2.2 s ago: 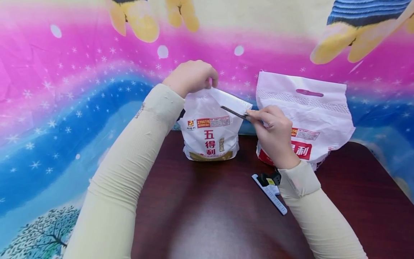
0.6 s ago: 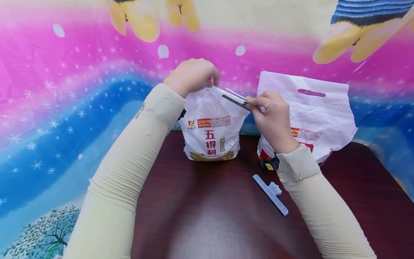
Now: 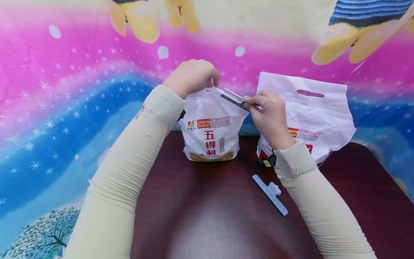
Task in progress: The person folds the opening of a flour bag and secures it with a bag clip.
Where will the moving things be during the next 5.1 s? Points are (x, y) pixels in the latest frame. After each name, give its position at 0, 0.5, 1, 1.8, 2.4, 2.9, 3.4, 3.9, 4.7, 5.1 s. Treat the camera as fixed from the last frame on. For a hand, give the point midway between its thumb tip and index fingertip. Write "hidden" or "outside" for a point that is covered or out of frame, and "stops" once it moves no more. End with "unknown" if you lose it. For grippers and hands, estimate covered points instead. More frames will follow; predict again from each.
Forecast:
right hand: (247, 99) (245, 99) (244, 97) (239, 97) (239, 98) (240, 98) (240, 99) (242, 99) (254, 102) (267, 106)

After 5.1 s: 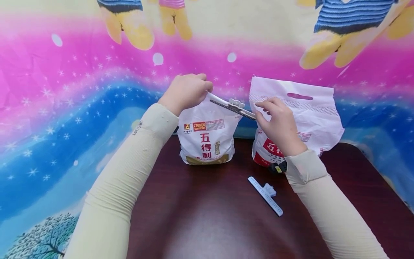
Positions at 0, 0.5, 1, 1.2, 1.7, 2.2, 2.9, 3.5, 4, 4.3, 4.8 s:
gray bag clip: (234, 107) (233, 117) stops
left hand: (211, 92) (212, 95) (219, 96) (226, 94) (246, 90) (265, 90) (275, 96) (283, 98) (291, 94) (301, 91) (308, 93)
right hand: (258, 108) (270, 112) (286, 115) (292, 115) (306, 117) (321, 119) (339, 122) (347, 129) (348, 133) (342, 137) (337, 136)

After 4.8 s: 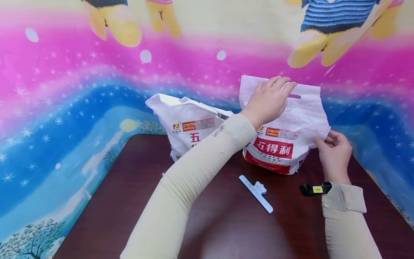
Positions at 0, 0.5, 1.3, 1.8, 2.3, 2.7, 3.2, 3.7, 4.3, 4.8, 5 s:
white flour bag with red label: (282, 125) (282, 125) (282, 126) (282, 127) (280, 126) (280, 126) (279, 127) (278, 127) (277, 127) (277, 129) (277, 132)
left hand: (296, 91) (297, 87) (302, 94) (303, 96) (299, 95) (297, 96) (296, 96) (296, 96) (297, 94) (308, 105) (310, 110)
right hand: (324, 133) (322, 134) (322, 135) (321, 135) (320, 137) (319, 133) (319, 125) (308, 124) (302, 123) stops

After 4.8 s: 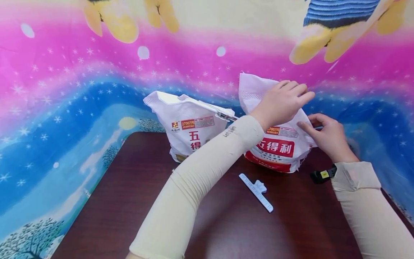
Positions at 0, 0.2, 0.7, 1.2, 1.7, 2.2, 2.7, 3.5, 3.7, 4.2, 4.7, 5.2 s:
left hand: (310, 103) (312, 108) (306, 115) (307, 119) (302, 117) (297, 107) (295, 101) (294, 94) (292, 94) (289, 95) stops
right hand: (305, 121) (306, 122) (307, 122) (307, 123) (308, 127) (313, 136) (315, 140) (315, 140) (315, 141) (316, 141) (318, 138) (316, 136)

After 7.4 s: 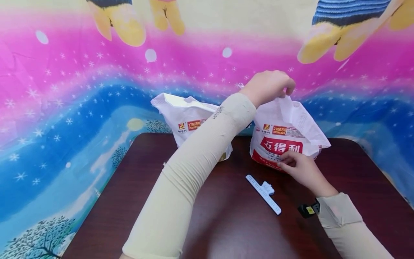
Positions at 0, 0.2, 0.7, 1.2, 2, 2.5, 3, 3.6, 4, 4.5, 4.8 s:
right hand: (281, 163) (278, 165) (274, 172) (271, 178) (265, 184) stops

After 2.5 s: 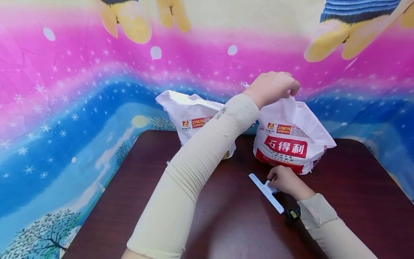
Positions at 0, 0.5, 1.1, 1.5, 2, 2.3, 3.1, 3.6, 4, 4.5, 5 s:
light blue bag clip: (267, 192) (266, 193) (266, 193) (266, 193) (265, 191) (267, 191) (268, 191) (269, 190) (271, 188) (273, 182) (274, 175)
right hand: (270, 185) (269, 186) (269, 186) (268, 183) (266, 185) (267, 185) (267, 185) (268, 185) (269, 183) (272, 176) (274, 171)

